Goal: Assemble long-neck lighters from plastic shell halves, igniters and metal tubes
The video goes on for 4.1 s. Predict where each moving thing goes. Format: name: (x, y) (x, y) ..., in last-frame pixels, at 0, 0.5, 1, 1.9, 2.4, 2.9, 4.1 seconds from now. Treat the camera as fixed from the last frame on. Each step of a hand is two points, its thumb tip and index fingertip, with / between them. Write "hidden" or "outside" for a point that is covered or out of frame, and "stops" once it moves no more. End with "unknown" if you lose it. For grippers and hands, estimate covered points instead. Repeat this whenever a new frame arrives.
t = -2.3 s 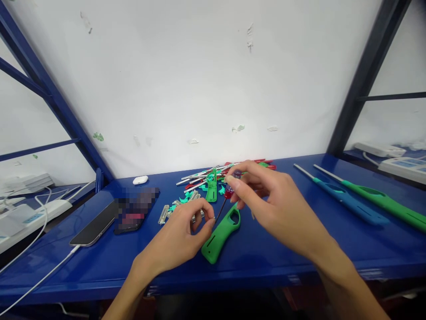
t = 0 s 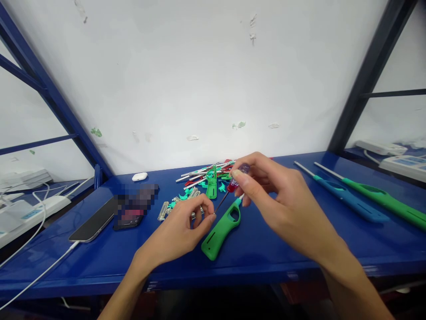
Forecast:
screwdriver with purple and red handle: (232, 187) (235, 185) (233, 187) (247, 186) (251, 185) (247, 187) (223, 199)
left hand: (214, 215)/(213, 221) (214, 216)/(213, 223) (216, 218)/(215, 225) (216, 222)/(218, 226) outside outside (201, 231)/(205, 229)
right hand: (234, 174)/(232, 181) (239, 170)/(236, 178) (234, 174)/(235, 178) (244, 168)/(254, 176) (252, 165)/(256, 175) (247, 167)/(255, 179) (218, 183)/(227, 189)

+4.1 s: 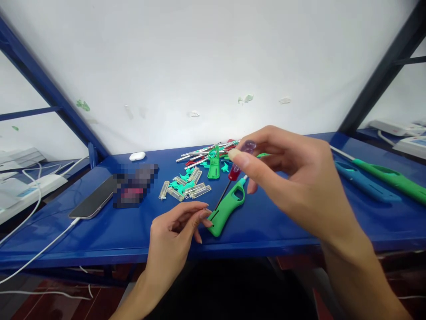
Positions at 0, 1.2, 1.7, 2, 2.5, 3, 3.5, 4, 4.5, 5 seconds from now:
screwdriver with purple and red handle: (234, 174) (217, 185) (229, 184) (224, 184) (220, 188) (218, 187) (219, 193) (219, 194) (211, 204) (206, 207)
left hand: (204, 209)/(208, 208) (206, 213)/(209, 214) (209, 216)/(212, 218) (210, 217)/(217, 219) (210, 220)/(216, 224) (207, 218)/(214, 225) (211, 222)/(219, 226) (211, 222)/(217, 226) (209, 221)/(217, 231) (209, 222)/(219, 229)
right hand: (228, 155)/(238, 163) (217, 173)/(212, 173) (208, 184)/(249, 184) (203, 187)/(241, 186) (201, 194)/(230, 188) (199, 192)/(225, 187) (202, 189)/(226, 186) (208, 198)/(198, 182) (202, 193)/(192, 191) (213, 193)/(177, 190)

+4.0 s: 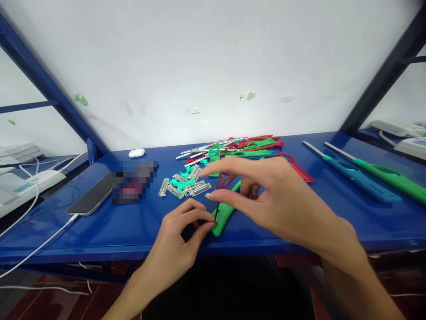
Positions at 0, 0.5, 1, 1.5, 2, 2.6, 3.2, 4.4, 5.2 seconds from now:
screwdriver with purple and red handle: (220, 191) (212, 202) (209, 205) (211, 195) (209, 204) (211, 203) (210, 200) (210, 194) (214, 190)
left hand: (211, 220)/(217, 224) (209, 219)/(217, 229) (210, 220)/(219, 227) (208, 220)/(218, 222) (210, 221)/(218, 226) (211, 221)/(218, 226) (209, 223)/(218, 223) (218, 228)/(220, 223) (217, 227)/(219, 221)
right hand: (209, 195)/(199, 179) (203, 191)/(193, 188) (215, 191)/(178, 187) (201, 201)/(191, 194) (217, 196)/(182, 195) (213, 190)/(193, 196) (198, 209)/(207, 198) (187, 198)/(206, 198) (190, 194)/(209, 198)

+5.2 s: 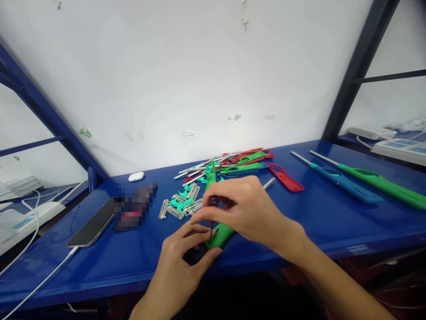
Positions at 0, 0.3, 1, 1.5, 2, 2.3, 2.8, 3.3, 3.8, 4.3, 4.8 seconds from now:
green long-neck lighter: (225, 231) (231, 224) (233, 225) (232, 211) (341, 171) (327, 203) stops
screwdriver with purple and red handle: (212, 208) (238, 166) (215, 192) stops
red plastic shell half: (286, 179) (286, 179) (286, 179) (286, 179) (286, 179) (286, 179) (290, 175) (288, 178) (262, 205) stops
red plastic shell half: hidden hidden hidden hidden hidden hidden hidden hidden hidden (251, 153) (261, 173)
left hand: (219, 245)/(220, 239) (219, 245)/(222, 232) (208, 242)/(217, 226) (211, 238)/(212, 229) (209, 237)/(216, 237) (211, 239)/(219, 239) (212, 240)/(221, 239) (212, 241)/(221, 238) (211, 242)/(221, 240) (211, 243)/(221, 240) (211, 242)/(220, 235)
right hand: (190, 215)/(207, 217) (228, 166)/(231, 169) (233, 200)/(230, 197) (246, 201)/(236, 209) (345, 166)/(319, 169) (332, 163)/(320, 167) (296, 186)/(289, 180) (314, 198)/(304, 189) (275, 167)/(269, 166) (258, 159)/(255, 153) (291, 174)/(294, 176)

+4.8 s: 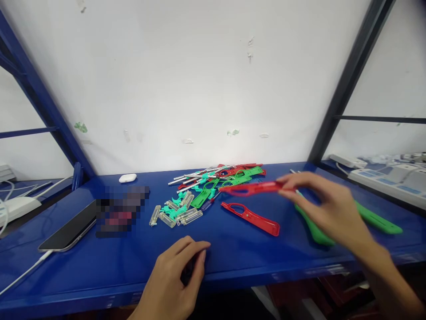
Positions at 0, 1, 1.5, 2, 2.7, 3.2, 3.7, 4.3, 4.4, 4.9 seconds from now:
red plastic shell half: (256, 188) (232, 245) (227, 235) (230, 242) (213, 246) (213, 247) (209, 252) (213, 250) stops
metal tube with teal collar and wires: hidden hidden (204, 173) (207, 151) (175, 241) (176, 244) (187, 244) (192, 245) stops
left hand: (204, 252)/(213, 246) (195, 244)/(205, 245) (195, 245)/(204, 247) (195, 243)/(204, 246) (176, 241)/(187, 231) (180, 245)/(189, 236) (185, 245)/(196, 233) (187, 250)/(202, 233) (187, 250)/(202, 234) (185, 251)/(201, 237)
right hand: (284, 191)/(285, 194) (254, 232)/(247, 228) (213, 178)/(211, 172) (220, 150)/(220, 149) (201, 246)/(198, 236) (214, 239)/(208, 234) (207, 241)/(203, 241) (221, 234)/(204, 235) stops

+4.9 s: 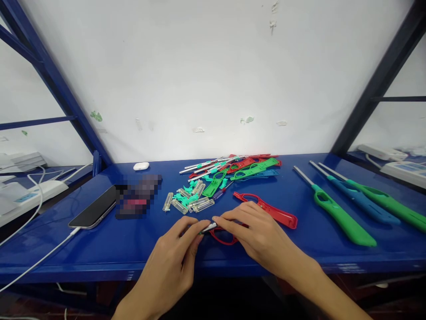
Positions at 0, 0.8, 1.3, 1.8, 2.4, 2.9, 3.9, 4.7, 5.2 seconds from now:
red plastic shell half: (226, 237) (225, 237) (225, 238) (224, 237) (237, 231) (238, 232) (236, 230) (233, 232) (233, 232)
metal tube with teal collar and wires: (205, 230) (201, 232) (201, 227) (199, 230) (200, 230) (200, 229) (190, 231) (171, 235) (169, 236)
left hand: (198, 236)/(214, 225) (201, 236)/(212, 226) (197, 231)/(207, 226) (194, 229)/(207, 229) (196, 229)/(207, 226) (196, 228)/(207, 225) (196, 231)/(205, 216) (217, 220)/(223, 224) (219, 220)/(220, 227)
right hand: (235, 223)/(214, 222) (229, 230)/(212, 224) (228, 230)/(212, 227) (221, 234)/(210, 230) (240, 237)/(237, 232) (247, 222)/(238, 223) (246, 225)/(239, 227) (247, 227)/(237, 227) (248, 228)/(236, 228)

